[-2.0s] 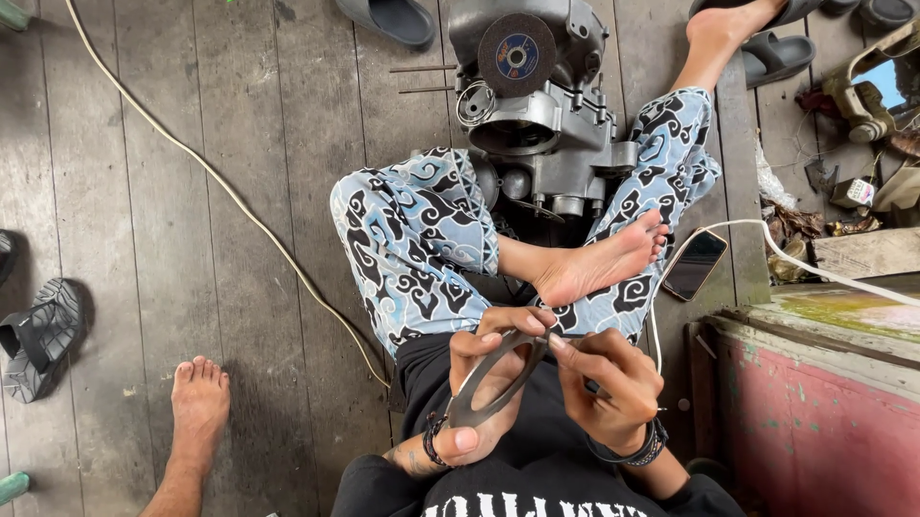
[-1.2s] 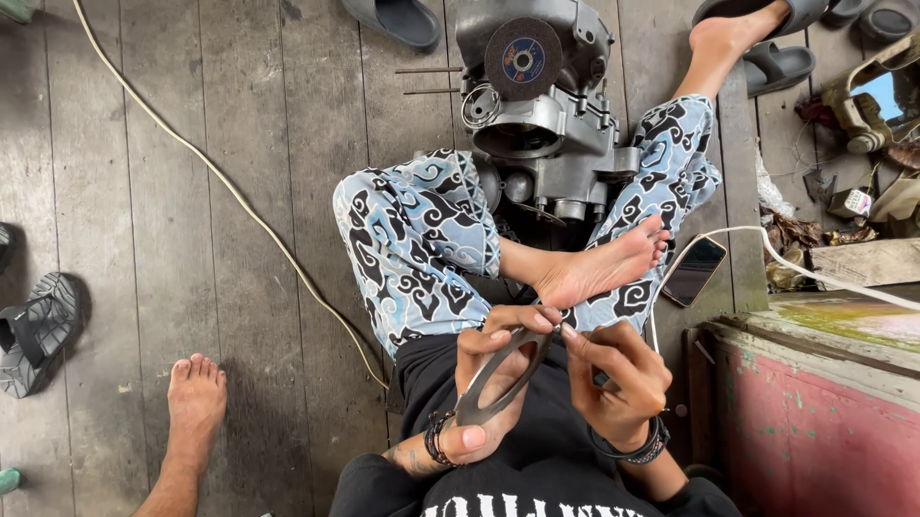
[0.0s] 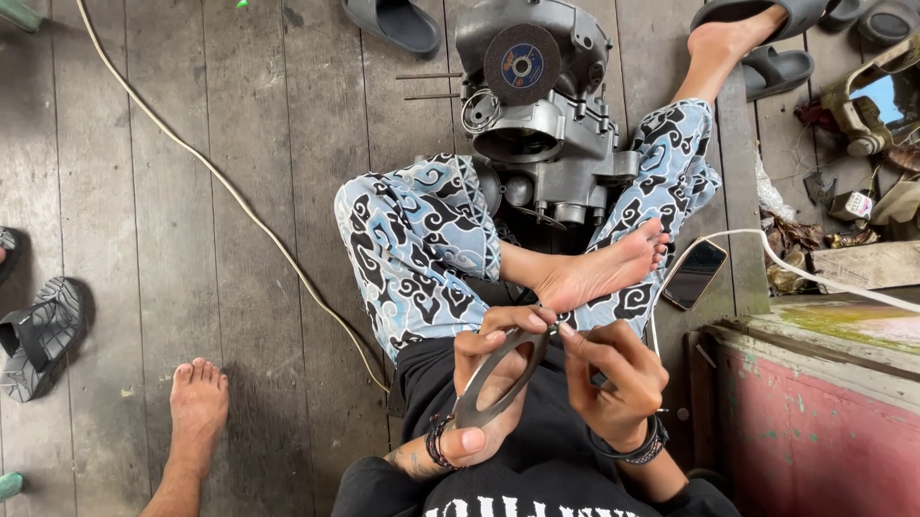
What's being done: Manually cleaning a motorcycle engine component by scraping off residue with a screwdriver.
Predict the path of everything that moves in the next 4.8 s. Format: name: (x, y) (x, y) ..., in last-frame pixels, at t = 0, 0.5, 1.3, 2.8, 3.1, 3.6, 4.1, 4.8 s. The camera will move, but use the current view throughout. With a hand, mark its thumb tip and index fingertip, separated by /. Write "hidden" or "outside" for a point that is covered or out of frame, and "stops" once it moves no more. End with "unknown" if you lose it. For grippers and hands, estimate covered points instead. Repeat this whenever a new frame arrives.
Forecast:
flat dark metal ring plate: (502, 376) (500, 370) (495, 331) (541, 289) (529, 300) (539, 359) (548, 395) (560, 416)
dark-handled screwdriver: (601, 379) (597, 373) (592, 336) (512, 391) (533, 400) (718, 416) (700, 425) (669, 425)
left hand: (484, 438)/(500, 342) (478, 431)/(500, 332) (472, 374)/(493, 276) (492, 304)/(536, 181) (484, 323)/(524, 190) (504, 379)/(537, 274) (522, 436)/(540, 305) (535, 460)/(561, 338)
right hand: (572, 339)/(565, 333) (569, 337)/(562, 332) (567, 306)/(556, 291) (506, 373)/(495, 361) (525, 371)/(513, 364) (687, 395)/(654, 360) (651, 392)/(640, 362) (628, 378)/(637, 378)

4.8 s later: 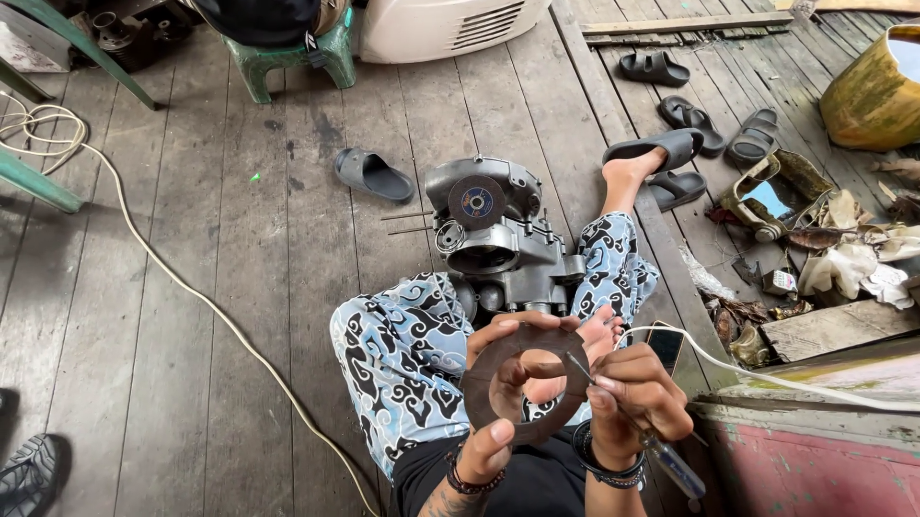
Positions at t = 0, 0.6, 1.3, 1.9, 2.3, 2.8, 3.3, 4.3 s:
flat dark metal ring plate: (526, 383) (531, 384) (520, 377) (509, 381) (507, 380) (513, 385) (523, 390) (518, 394)
dark-handled screwdriver: (638, 427) (646, 430) (664, 412) (620, 414) (620, 414) (642, 410) (657, 421) (656, 424)
left hand: (512, 423)/(517, 323) (519, 426)/(522, 315) (504, 412)/(512, 312) (497, 419)/(489, 329) (497, 418)/(489, 326) (496, 424)/(493, 337) (507, 434)/(503, 340) (506, 445)/(499, 353)
right hand: (592, 387)/(602, 393) (617, 403)/(612, 387) (638, 389)/(620, 359) (586, 403)/(593, 393) (588, 396)/(592, 395) (613, 405)/(608, 386) (643, 411)/(636, 388) (635, 415)/(621, 390)

